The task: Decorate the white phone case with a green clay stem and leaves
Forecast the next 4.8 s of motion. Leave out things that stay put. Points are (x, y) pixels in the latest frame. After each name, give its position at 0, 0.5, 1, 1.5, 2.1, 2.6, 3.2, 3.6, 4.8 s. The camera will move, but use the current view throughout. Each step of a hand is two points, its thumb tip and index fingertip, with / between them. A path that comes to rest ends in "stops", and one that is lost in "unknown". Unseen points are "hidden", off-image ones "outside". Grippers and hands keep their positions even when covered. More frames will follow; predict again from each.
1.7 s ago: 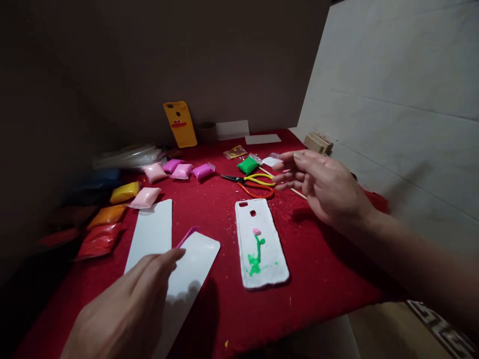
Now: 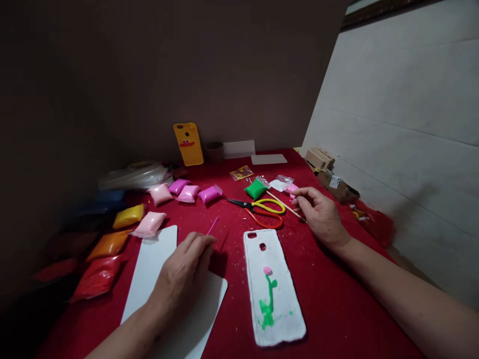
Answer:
pink plastic sculpting tool: (212, 227) (219, 233) (218, 233) (215, 243) stops
bag of green clay: (256, 188) (251, 186) (265, 172) (285, 242) (290, 249) (294, 259) (293, 265) (294, 277) (335, 251)
left hand: (210, 246)/(217, 244) (217, 249)/(222, 244) (216, 250)/(220, 243) (239, 263)/(243, 256) (261, 262)/(267, 256) (265, 267)/(274, 268) (266, 274)/(271, 262) (273, 282)/(271, 297) (350, 303)/(359, 325)
right hand: (298, 196)/(293, 194) (246, 186)/(250, 180) (263, 182)/(259, 172) (289, 264)/(288, 230) (290, 271)/(282, 236) (292, 288)/(283, 248) (291, 291)/(280, 253) (306, 306)/(285, 263) (384, 308)/(384, 333)

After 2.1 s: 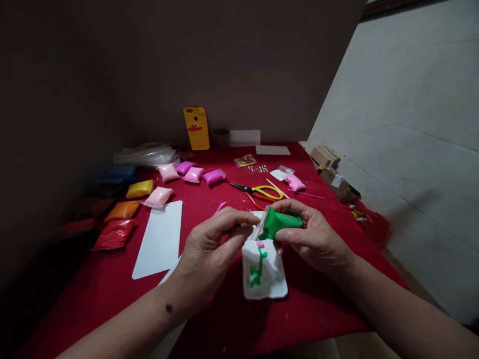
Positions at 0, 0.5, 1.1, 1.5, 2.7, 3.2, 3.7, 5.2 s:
bag of green clay: (280, 223) (282, 231) (281, 235) (280, 244) (316, 221) (318, 245) (308, 237) (308, 284)
left hand: (253, 229)/(259, 225) (256, 234)/(263, 235) (256, 239)/(262, 230) (261, 244)/(258, 255) (319, 255)/(323, 269) (331, 267)/(321, 276) (318, 268)/(315, 282) (298, 281)/(296, 297)
right hand: (276, 236)/(273, 210) (277, 250)/(273, 219) (275, 252)/(269, 223) (285, 260)/(273, 229) (343, 257)/(341, 274) (339, 263)/(349, 292) (334, 272)/(343, 302) (331, 297)/(340, 321)

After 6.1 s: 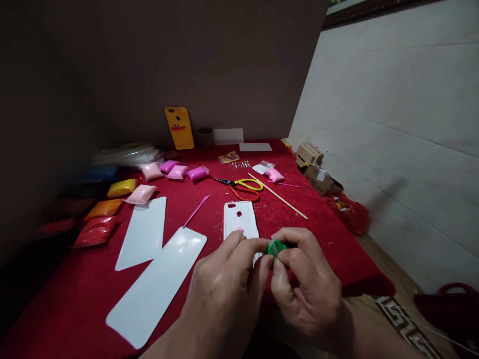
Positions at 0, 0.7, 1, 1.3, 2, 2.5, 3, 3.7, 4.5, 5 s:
bag of green clay: (275, 249) (276, 250) (277, 250) (274, 253) (273, 248) (275, 247) (276, 249) (270, 276) (265, 275) (265, 273)
small piece of green clay: hidden hidden hidden (261, 250) (249, 219) (253, 219) (256, 219) (240, 223) (240, 226) (244, 227)
left hand: (259, 252)/(271, 251) (263, 257)/(268, 265) (264, 259)/(268, 269) (262, 245)/(260, 256) (264, 237)/(252, 224) (270, 250)/(256, 224) (271, 246)/(258, 224) (254, 249)/(239, 226) (252, 255)/(239, 228) (251, 254)/(244, 230)
right hand: (283, 264)/(274, 271) (283, 263)/(276, 273) (283, 262)/(276, 271) (287, 259)/(282, 271) (284, 252)/(281, 263) (283, 260)/(277, 269) (284, 262)/(276, 271) (272, 251)/(273, 229) (268, 252)/(263, 267) (273, 254)/(269, 266)

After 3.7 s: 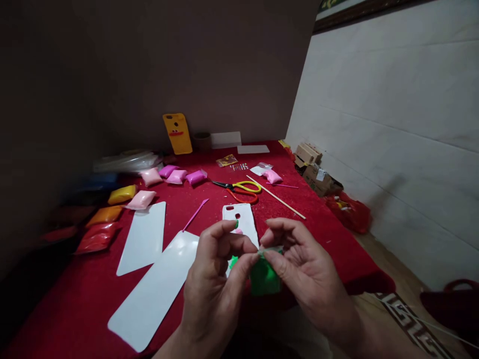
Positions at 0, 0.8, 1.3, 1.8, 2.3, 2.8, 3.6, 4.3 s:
bag of green clay: (265, 274) (260, 273) (260, 271) (260, 274) (276, 203) (260, 203) stops
small piece of green clay: (237, 224) (236, 227) (240, 228) (233, 227) (218, 215) (235, 227) (240, 220) (244, 215)
left hand: (250, 250)/(235, 228) (249, 256)/(235, 229) (247, 255)/(240, 231) (242, 255)/(233, 232) (222, 234)/(218, 218) (232, 255)/(238, 228) (233, 265)/(241, 242) (189, 276)/(197, 264)
right hand: (268, 250)/(268, 229) (263, 252)/(259, 266) (269, 254)/(264, 265) (267, 252)/(270, 269) (272, 186)/(276, 192) (227, 215)/(230, 249) (231, 234)/(237, 260) (243, 212)/(239, 218)

